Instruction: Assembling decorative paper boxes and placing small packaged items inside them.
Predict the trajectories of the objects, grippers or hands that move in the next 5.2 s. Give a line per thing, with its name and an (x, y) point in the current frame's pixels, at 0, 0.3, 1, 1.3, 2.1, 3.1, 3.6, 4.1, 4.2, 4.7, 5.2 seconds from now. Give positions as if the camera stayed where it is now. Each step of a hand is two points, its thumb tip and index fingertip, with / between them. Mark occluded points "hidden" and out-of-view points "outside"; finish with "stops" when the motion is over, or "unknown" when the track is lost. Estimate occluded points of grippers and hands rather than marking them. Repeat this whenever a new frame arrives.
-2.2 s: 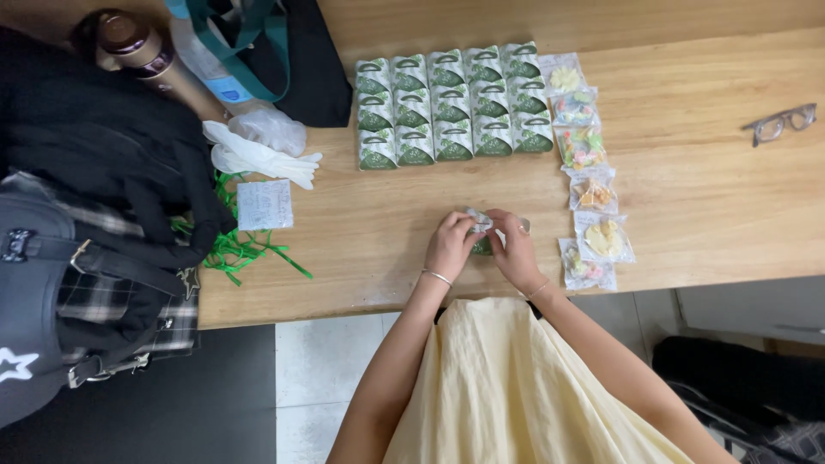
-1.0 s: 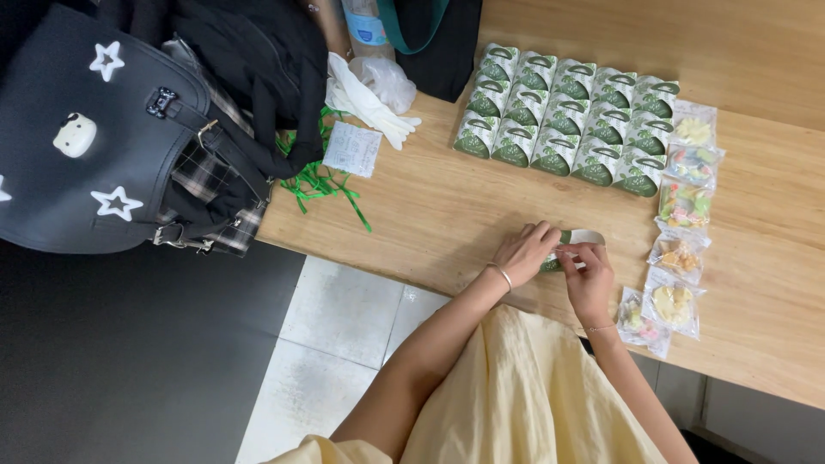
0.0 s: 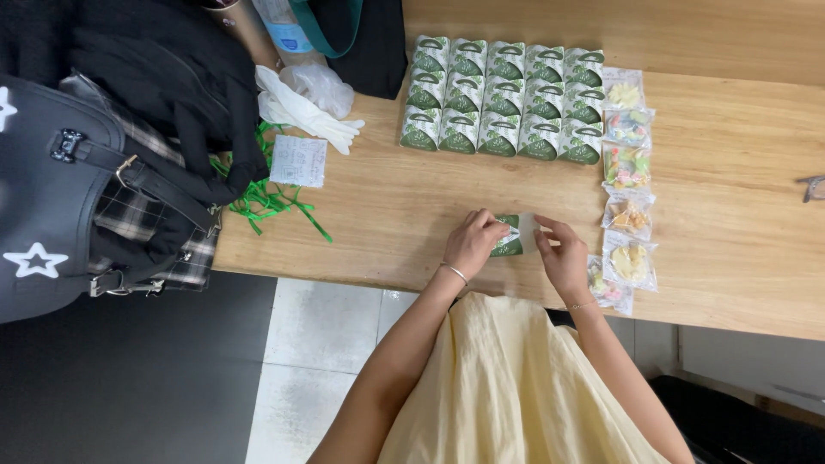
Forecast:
green leaf-print paper box: (507, 236) (505, 238) (502, 238) (496, 243) (498, 247) (416, 164) (421, 153) (421, 179) stops
left hand: (506, 235)/(505, 232) (499, 236)/(500, 233) (495, 238)/(494, 229) (492, 236)/(484, 233) (491, 242)/(490, 228) (405, 154)/(402, 150) (399, 139)/(387, 116) outside outside outside unknown
right hand: (535, 234)/(538, 218) (507, 239)/(509, 226) (510, 239)/(511, 231) (497, 246)/(497, 237) (503, 238)/(505, 234) (497, 252)/(491, 238) (502, 251)/(497, 240) (471, 250)/(469, 238) (469, 247)/(465, 235) (465, 248)/(460, 239) (491, 193)/(484, 177)

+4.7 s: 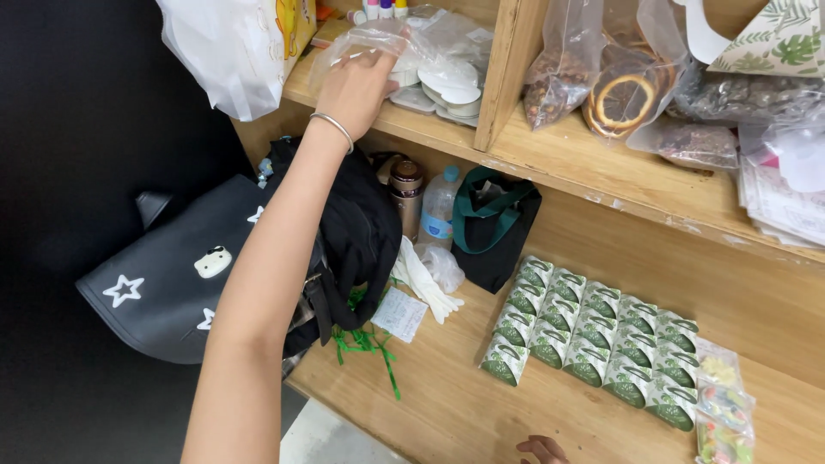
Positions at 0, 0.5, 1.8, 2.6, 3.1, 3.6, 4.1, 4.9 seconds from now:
green leaf-print paper box: (771, 39) (771, 39) (719, 377) (612, 459) (611, 449) stops
white petal-shaped box blank: hidden hidden (659, 372) outside outside outside hidden hidden
packet of pastel candies: outside outside outside outside outside outside outside (644, 462)
left hand: (398, 84)/(396, 48) (728, 159)/(708, 85) (626, 434)/(651, 432) outside outside outside outside outside/(623, 457)
right hand: (524, 455)/(521, 443) (575, 398)/(571, 381) (751, 419)/(756, 416) outside outside outside outside outside/(681, 457)

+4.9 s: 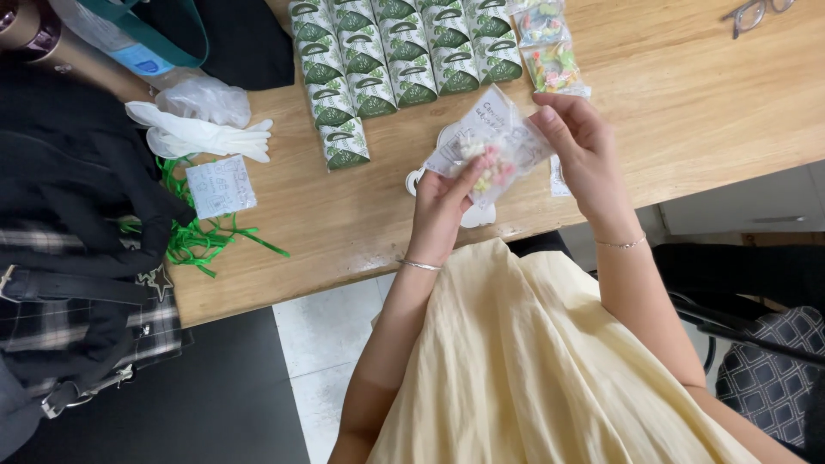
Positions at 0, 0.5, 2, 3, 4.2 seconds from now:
green leaf-print paper box: (428, 178) (428, 178) (428, 178) (455, 190) (473, 187)
packet of pastel candies: (490, 157) (500, 182) (478, 203) (466, 181) (474, 187)
left hand: (481, 166)/(480, 146) (503, 197)/(497, 164) (481, 192)/(449, 164) (444, 223)/(430, 220) (465, 166)/(457, 141)
right hand: (541, 114)/(527, 107) (532, 137)/(520, 147) (491, 200)/(486, 177) (471, 178)/(479, 170) (477, 188)/(495, 175)

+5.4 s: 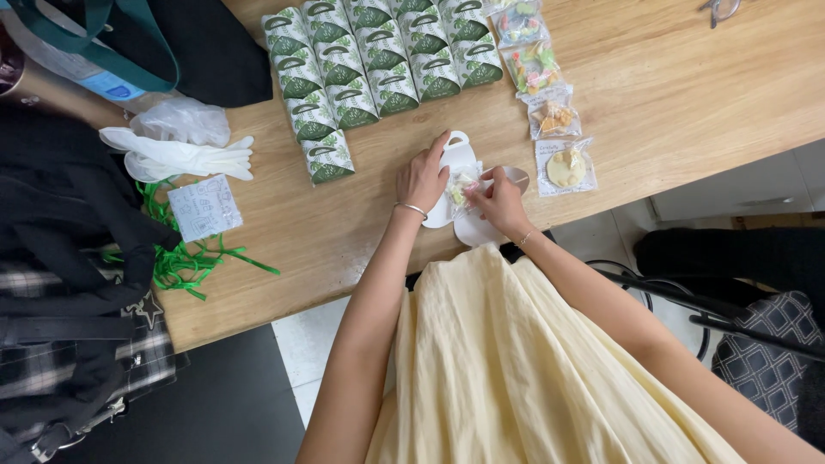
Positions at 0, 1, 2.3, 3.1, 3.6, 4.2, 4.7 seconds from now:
green leaf-print paper box: (462, 196) (465, 191) (466, 202) (463, 196) (445, 193) (446, 190) (444, 179)
packet of pastel candies: (464, 192) (466, 187) (465, 195) (449, 194) (437, 192) (437, 192) (441, 176)
left hand: (447, 168)/(446, 131) (456, 153)/(459, 148) (461, 203)/(451, 163) (449, 199)/(451, 165) (420, 221)/(408, 183) (422, 206)/(416, 188) (392, 208)/(383, 192)
right hand: (466, 190)/(484, 181) (466, 189)/(485, 178) (503, 245)/(494, 238) (474, 192)/(459, 184) (469, 191)/(452, 177) (459, 184)/(462, 178) (474, 161)/(477, 149)

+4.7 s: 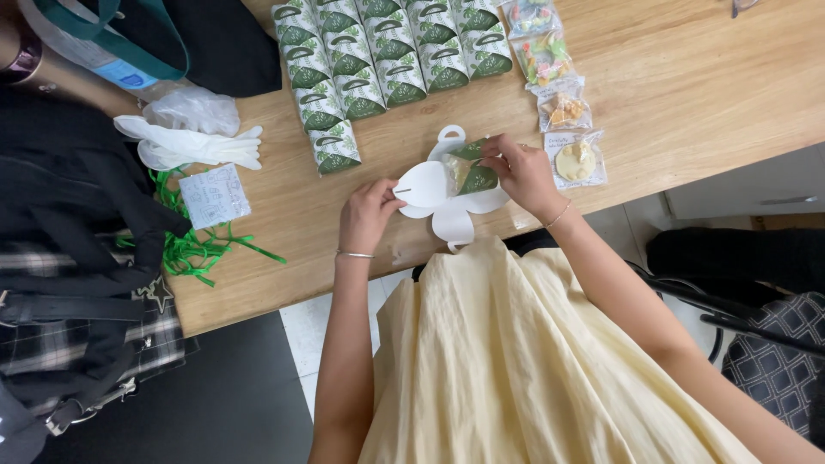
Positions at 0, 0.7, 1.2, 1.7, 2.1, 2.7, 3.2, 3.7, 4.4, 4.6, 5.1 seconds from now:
green leaf-print paper box: (456, 177) (455, 195) (461, 200) stops
left hand: (403, 204)/(395, 187) (450, 207)/(440, 170) (462, 205)/(455, 179) (466, 202)/(466, 179) (463, 196)/(459, 191) (465, 194)/(463, 185) (467, 196)/(457, 190) (469, 199)/(456, 192) (467, 196)/(461, 188) (466, 198)/(459, 190) (468, 207)/(458, 183)
right hand: (487, 160)/(491, 148) (469, 179)/(470, 172) (470, 192)/(468, 181) (478, 187)/(477, 176) (479, 187)/(474, 173) (481, 184)/(478, 177) (481, 181)/(479, 180) (497, 172)/(500, 168) (484, 190)/(483, 179) (477, 196)/(475, 186) (472, 196)/(467, 187)

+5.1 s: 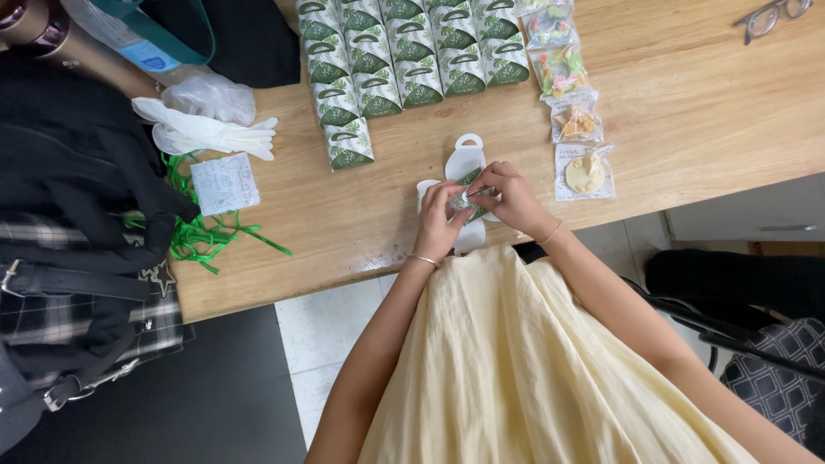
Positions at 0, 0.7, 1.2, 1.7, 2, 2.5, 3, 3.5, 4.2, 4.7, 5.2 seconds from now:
green leaf-print paper box: (469, 197) (466, 201) (467, 201) (461, 190) (396, 140) (374, 140) stops
white petal-shaped box blank: (467, 200) (467, 200) (467, 200) (467, 200) (467, 200) (467, 200) (467, 200) (466, 225) (447, 210) (458, 203) (463, 201)
packet with round yellow slice: (585, 173) (585, 173) (585, 173) (585, 173) (585, 173) (585, 173) (585, 173) (585, 173) (585, 173) (585, 173) (567, 180)
left hand: (471, 211)/(461, 187) (462, 206)/(457, 201) (463, 207)/(458, 208) (447, 226)/(443, 223) (443, 228)/(440, 225) (447, 232)/(444, 228) (442, 231)/(442, 228) (381, 212)/(382, 208) (419, 227)/(396, 183) (423, 225)/(420, 204) (435, 214)/(402, 182)
right hand: (475, 199)/(471, 191) (471, 209)/(474, 205) (479, 205)/(477, 202) (472, 186)/(474, 179) (410, 134)/(415, 126) (385, 135)/(385, 130) (461, 141)/(462, 125) (465, 243)/(455, 219) (456, 217)/(444, 197) (585, 170)/(606, 164) (558, 180)/(577, 175)

